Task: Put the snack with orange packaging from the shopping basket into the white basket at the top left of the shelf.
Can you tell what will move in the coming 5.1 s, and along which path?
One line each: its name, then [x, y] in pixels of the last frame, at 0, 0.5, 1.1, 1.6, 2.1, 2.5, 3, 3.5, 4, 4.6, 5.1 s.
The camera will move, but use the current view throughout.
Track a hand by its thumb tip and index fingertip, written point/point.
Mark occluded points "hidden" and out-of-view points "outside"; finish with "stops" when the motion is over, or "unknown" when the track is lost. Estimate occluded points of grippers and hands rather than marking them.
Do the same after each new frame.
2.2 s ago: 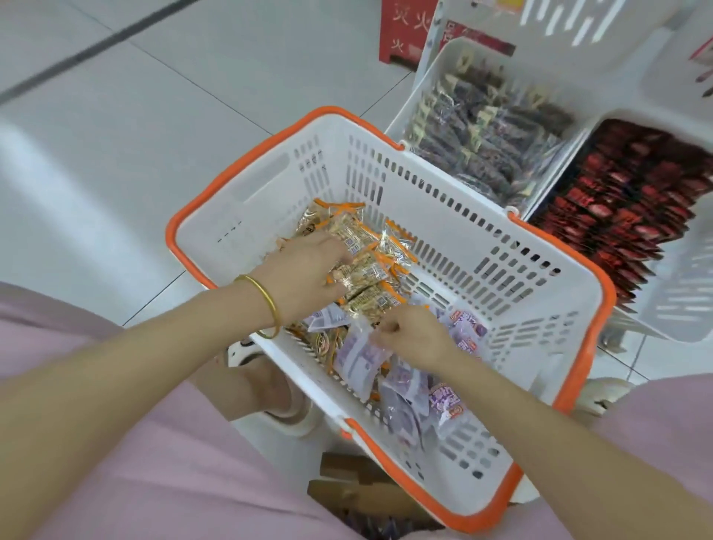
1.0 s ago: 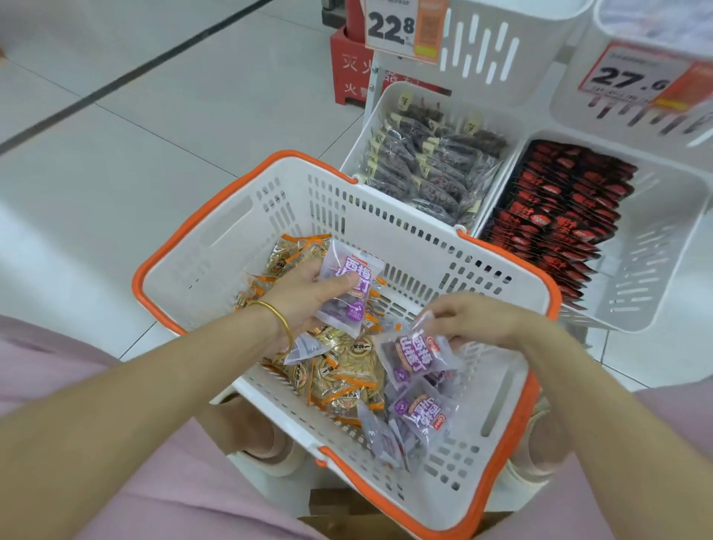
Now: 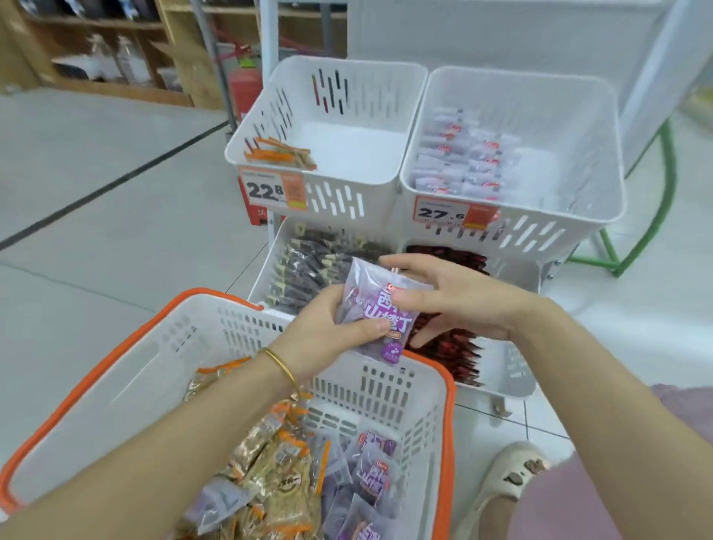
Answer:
purple snack packet: [354, 296] [551, 88] [495, 139] hidden hidden hidden hidden hidden hidden hidden hidden
purple snack packet: [383, 311] [588, 85] [505, 126] [509, 135] hidden hidden hidden hidden hidden hidden hidden
purple snack packet: hidden hidden hidden hidden [312, 431] [305, 423] [318, 418] [324, 354] [338, 336] [466, 161] [571, 82]
purple snack packet: hidden hidden hidden [378, 467] [378, 467] [378, 476] [368, 423] [396, 343] [365, 345] [482, 183] [564, 100]
left hand: [383, 326]/[375, 301] [528, 147]/[493, 95] [500, 160]/[474, 135] [352, 328]/[356, 307] [304, 423]/[312, 402] [305, 420]/[313, 402] [334, 412]/[321, 364] [324, 368]/[314, 372] [344, 331]/[362, 338] [480, 209]/[455, 172] [511, 147]/[481, 136]
right hand: [390, 297]/[376, 265] [572, 111]/[597, 54] [512, 121]/[493, 118] [425, 260]/[397, 236] [373, 447]/[348, 407] [377, 471]/[365, 430] [375, 403]/[376, 381] [396, 340]/[402, 327] [365, 331]/[372, 325] [490, 176]/[485, 148] [576, 101]/[570, 67]

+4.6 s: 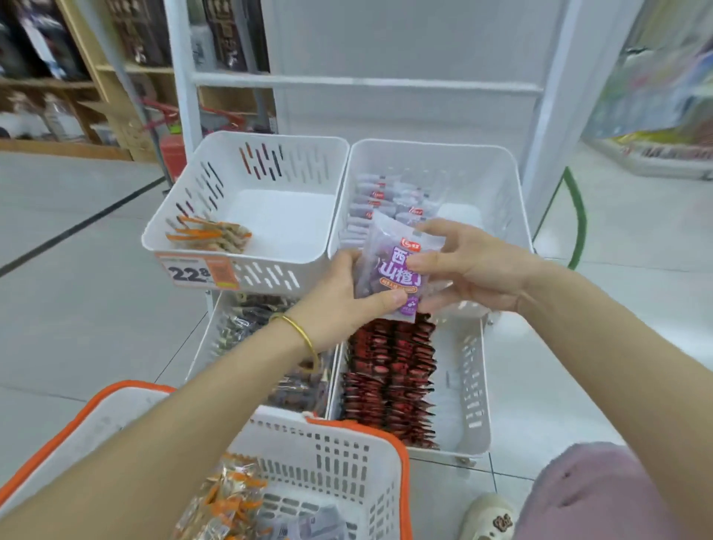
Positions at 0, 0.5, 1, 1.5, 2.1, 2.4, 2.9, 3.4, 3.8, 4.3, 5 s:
purple snack packet: [372, 262] [462, 172] [438, 148] [386, 176] stops
purple snack packet: [399, 267] [470, 172] [452, 144] [396, 171] [421, 175] [425, 180] stops
purple snack packet: hidden hidden hidden hidden hidden hidden hidden hidden hidden [292, 534] [280, 509]
left hand: [400, 294]/[375, 254] [425, 223]/[402, 207] [416, 222]/[396, 206] [408, 216]/[388, 198] [409, 193]/[396, 151] [403, 177]/[395, 146] [405, 171]/[392, 142] outside/[234, 472] outside/[220, 514] outside/[226, 518] outside/[261, 473]
right hand: [403, 265]/[398, 233] [480, 173]/[470, 143] [455, 144]/[455, 109] [400, 164]/[399, 138] [436, 173]/[427, 164] [440, 174]/[433, 170] [462, 156]/[449, 147] [304, 468]/[285, 458] [300, 536]/[311, 498] [280, 532]/[303, 497] [292, 463]/[316, 491]

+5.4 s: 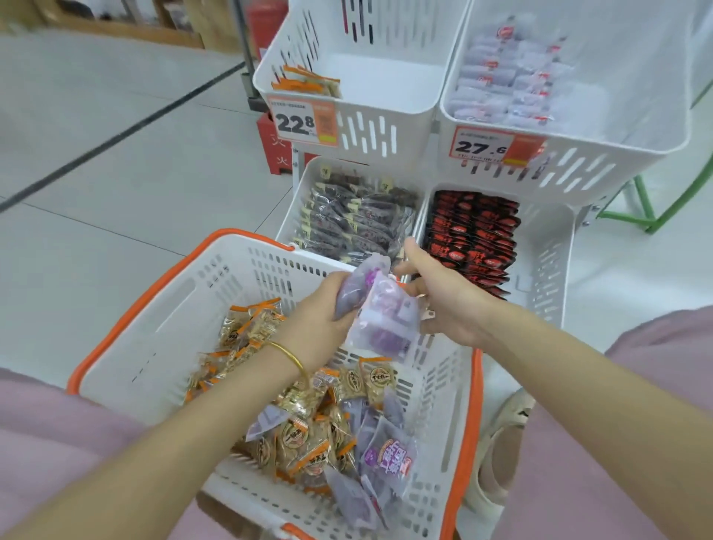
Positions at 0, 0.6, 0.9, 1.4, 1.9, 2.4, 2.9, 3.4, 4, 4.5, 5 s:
purple snack packet: [360, 285] [327, 310] [338, 332] [333, 326] [346, 308] [372, 261] [622, 42] [628, 107] [600, 120] [579, 147] hidden
purple snack packet: [387, 318] [371, 412] [364, 414] [366, 383] [402, 287] [419, 256] outside [696, 69] [650, 89] [623, 114] hidden
left hand: [371, 304]/[363, 277] [342, 311]/[333, 305] [349, 349]/[350, 330] [345, 353]/[347, 330] [346, 309]/[345, 305] [380, 251]/[380, 246] [556, 61]/[559, 24] [563, 85]/[597, 51] [541, 112]/[568, 83] [546, 111]/[546, 105] [541, 106]/[543, 96]
right hand: [402, 240]/[386, 272] [380, 314]/[380, 321] [368, 414]/[388, 404] [373, 394]/[372, 381] [395, 275]/[387, 275] [404, 256]/[413, 223] [625, 67]/[657, 8] [624, 117]/[649, 88] [629, 109]/[615, 98] [581, 124]/[568, 140] [559, 121]/[561, 142]

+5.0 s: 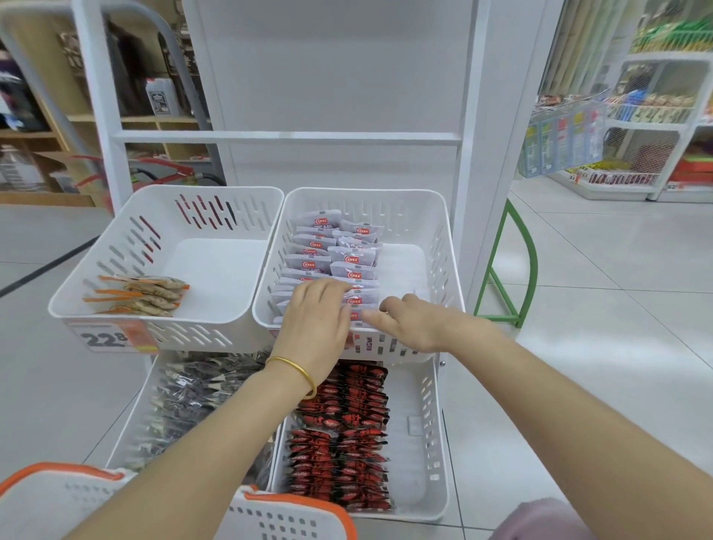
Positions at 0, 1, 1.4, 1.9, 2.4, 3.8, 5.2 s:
purple snack packet: outside outside outside outside outside outside [398, 303]
purple snack packet: hidden outside outside outside outside [180, 539] [396, 290]
left hand: [342, 302]/[346, 288] outside outside outside outside outside/[166, 485] [350, 305]/[343, 268]
right hand: [362, 312]/[382, 314] outside outside outside outside [173, 536]/[189, 480] [410, 275]/[397, 250]

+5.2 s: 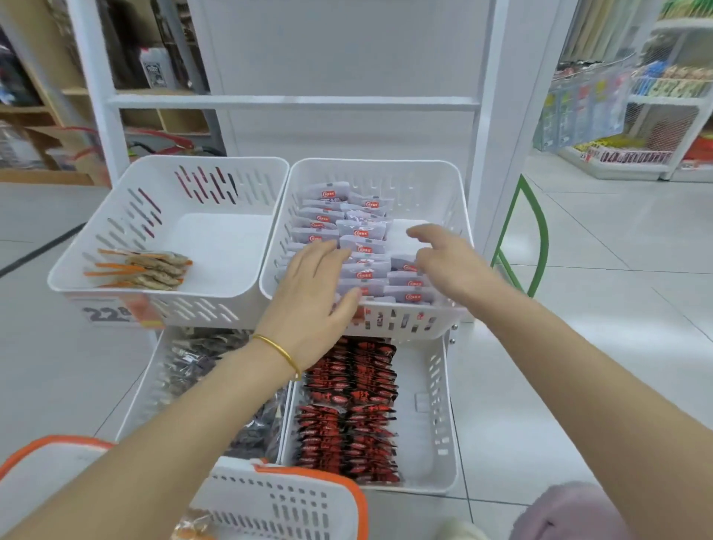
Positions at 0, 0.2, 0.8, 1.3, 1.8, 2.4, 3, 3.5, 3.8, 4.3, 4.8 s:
purple snack packet: hidden hidden outside outside outside [132, 524] [88, 479] [74, 490] [78, 480] [349, 228] [400, 239]
purple snack packet: outside outside outside outside outside outside [80, 526] [48, 492] [63, 503] [364, 229] [406, 233]
left hand: [360, 280]/[352, 242] [270, 409]/[272, 364] outside outside outside outside/[164, 514] [101, 488]/[113, 476] [101, 507]/[131, 438] [126, 487]/[126, 441] [337, 277]/[295, 219] [375, 269]/[362, 233]
right hand: [423, 250]/[408, 224] [375, 332]/[339, 295] outside outside outside [166, 495]/[177, 508] [140, 463]/[130, 435] [130, 482]/[149, 471] [118, 476]/[157, 379] [365, 241]/[372, 186] [420, 236]/[412, 221]

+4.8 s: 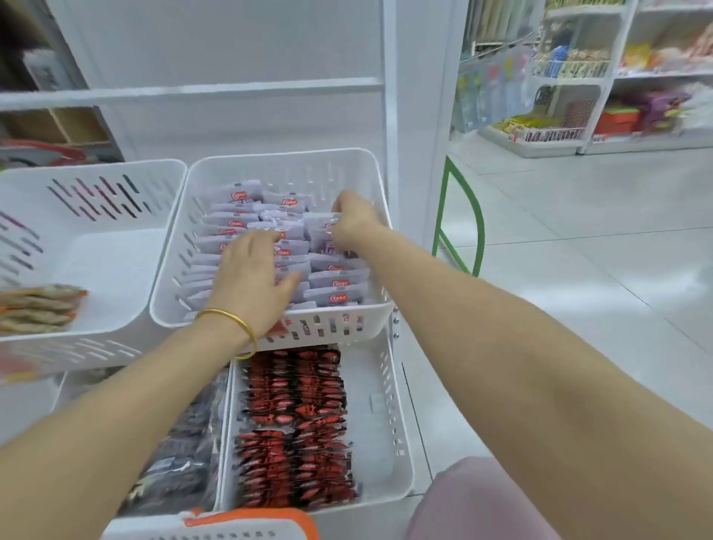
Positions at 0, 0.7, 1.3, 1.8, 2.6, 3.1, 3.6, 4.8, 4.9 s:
left hand: [294, 271]/[275, 233] [274, 262]/[259, 222] outside outside outside outside outside outside outside
right hand: [342, 229]/[333, 214] [342, 231]/[333, 201] outside outside outside outside outside outside outside

